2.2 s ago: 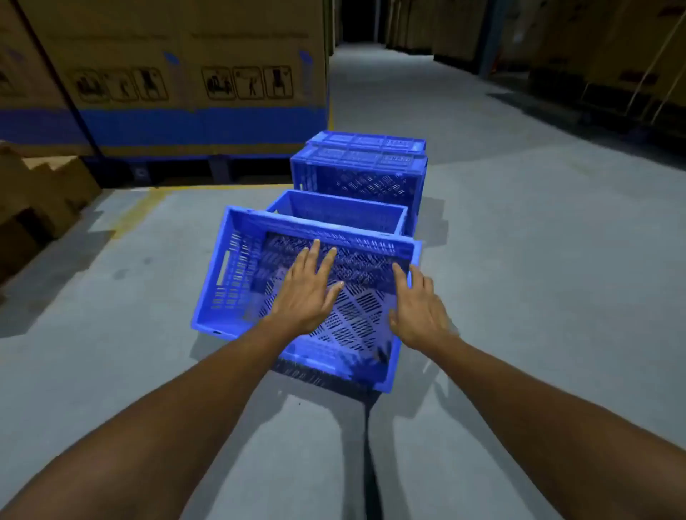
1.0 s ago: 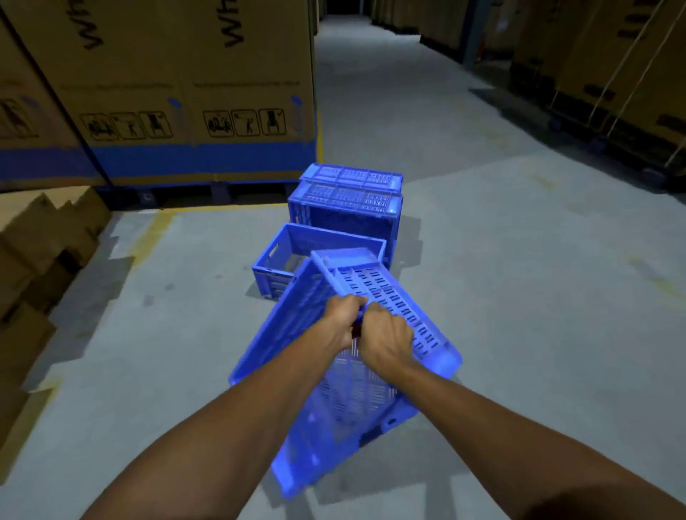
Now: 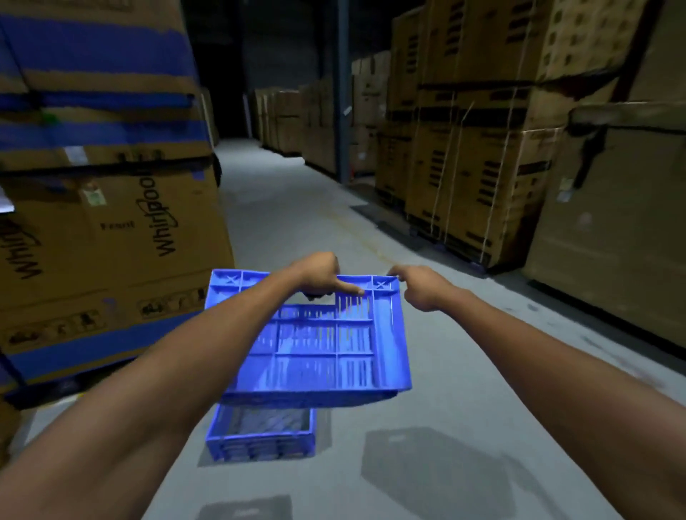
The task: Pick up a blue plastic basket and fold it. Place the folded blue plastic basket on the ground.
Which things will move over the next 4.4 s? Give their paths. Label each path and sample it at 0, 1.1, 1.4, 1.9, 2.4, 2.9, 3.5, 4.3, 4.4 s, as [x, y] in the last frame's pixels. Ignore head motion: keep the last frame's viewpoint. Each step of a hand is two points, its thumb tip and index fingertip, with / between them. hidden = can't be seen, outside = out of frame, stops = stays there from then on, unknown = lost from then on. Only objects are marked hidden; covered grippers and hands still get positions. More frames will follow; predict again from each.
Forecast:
shallow blue plastic basket: [309, 338] [523, 247] [517, 227] [537, 205] [563, 213] [580, 252] [574, 316] [574, 324] [574, 324]
left hand: [366, 292]/[326, 294] [497, 197]/[494, 192] [534, 172]/[530, 163] [556, 169]/[544, 165] [554, 204]/[562, 199] [566, 244]/[568, 243] [560, 311]/[561, 310] [559, 326]/[560, 321] [563, 326]/[562, 322]
right hand: [411, 290]/[392, 280] [494, 201]/[500, 201] [534, 204]/[535, 206] [555, 205]/[554, 201] [573, 209]/[579, 206] [585, 253]/[590, 251] [577, 321]/[579, 319] [571, 331]/[576, 332] [568, 330]/[575, 332]

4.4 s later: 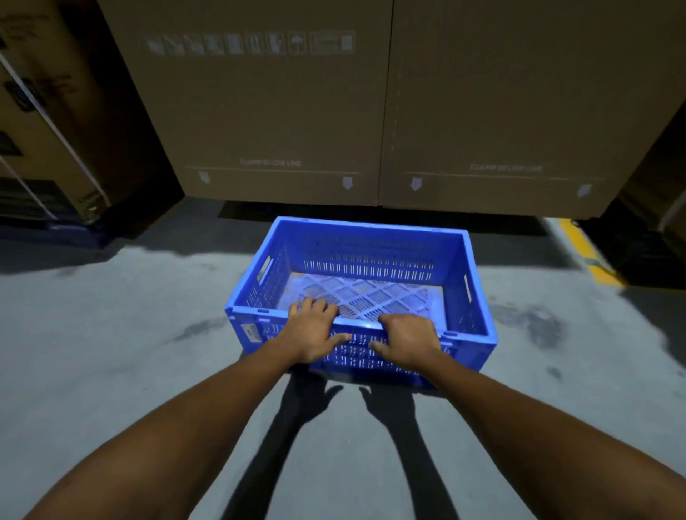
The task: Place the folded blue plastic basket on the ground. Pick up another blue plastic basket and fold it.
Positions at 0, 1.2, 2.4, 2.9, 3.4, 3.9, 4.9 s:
shallow blue plastic basket: [362, 297] [365, 316] stops

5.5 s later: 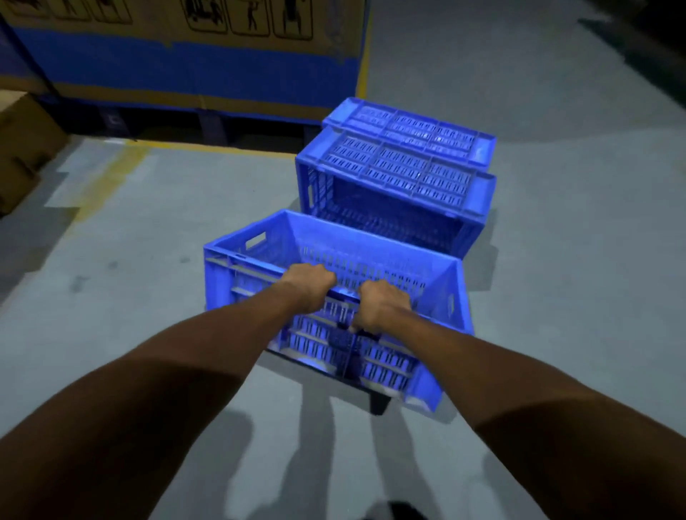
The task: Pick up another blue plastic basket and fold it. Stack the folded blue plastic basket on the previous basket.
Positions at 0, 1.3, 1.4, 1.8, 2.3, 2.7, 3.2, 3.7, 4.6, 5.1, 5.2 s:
blue plastic basket: [338, 306] hidden hidden hidden hidden hidden hidden hidden outside outside outside

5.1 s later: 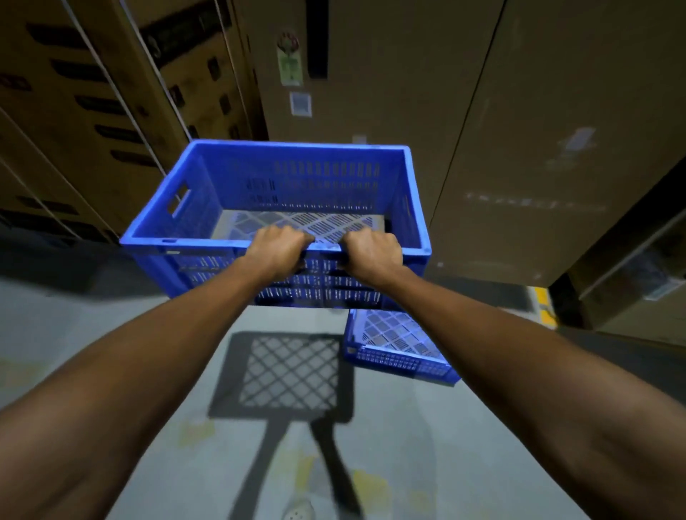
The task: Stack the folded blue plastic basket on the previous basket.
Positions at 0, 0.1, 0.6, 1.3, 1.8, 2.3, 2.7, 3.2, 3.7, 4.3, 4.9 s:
blue plastic basket: [284, 225] [288, 241] [300, 302] [317, 303] [336, 306] [374, 311] [403, 313] [416, 317] stops
left hand: [304, 261]/[303, 248] [307, 276]/[305, 264] [312, 322]/[312, 315] [324, 321]/[330, 310] [343, 325]/[345, 321] [381, 328]/[384, 324] [410, 333]/[412, 328] [430, 341]/[429, 330] [422, 318]/[415, 298] [436, 310]/[425, 289] [546, 183]/[518, 131]
right hand: [343, 259]/[347, 251] [337, 276]/[342, 267] [331, 324]/[334, 316] [345, 320]/[346, 315] [364, 325]/[368, 319] [400, 334]/[407, 330] [430, 339]/[437, 336] [442, 341]/[449, 336] [424, 321]/[429, 313] [423, 318]/[439, 295] [560, 218]/[590, 176]

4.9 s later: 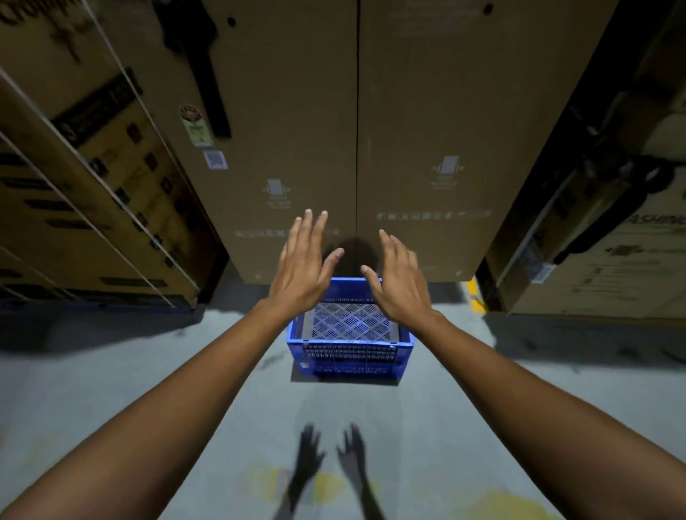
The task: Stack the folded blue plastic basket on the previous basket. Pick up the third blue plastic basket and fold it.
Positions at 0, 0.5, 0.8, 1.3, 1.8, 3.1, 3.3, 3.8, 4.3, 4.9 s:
left hand: [339, 247]/[321, 211] [272, 418]/[234, 335] outside unknown
right hand: [366, 263]/[386, 230] [334, 371]/[374, 295] outside unknown

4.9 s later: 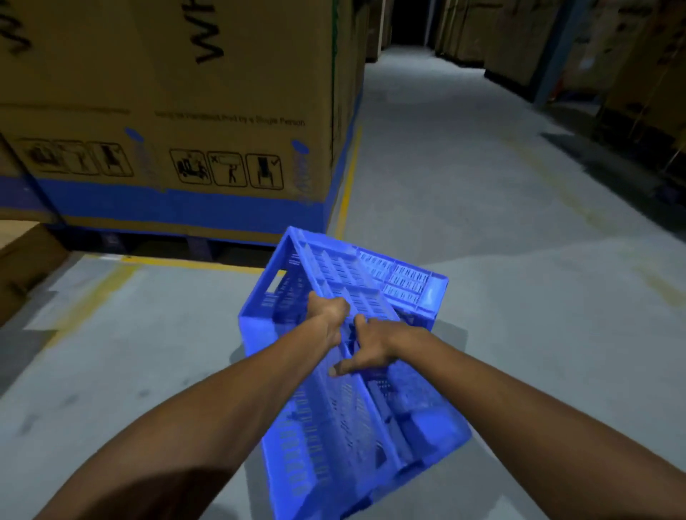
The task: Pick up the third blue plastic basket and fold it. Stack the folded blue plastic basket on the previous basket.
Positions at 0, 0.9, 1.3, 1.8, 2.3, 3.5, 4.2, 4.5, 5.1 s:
blue plastic basket: [343, 381] [371, 23] outside outside outside outside outside outside outside

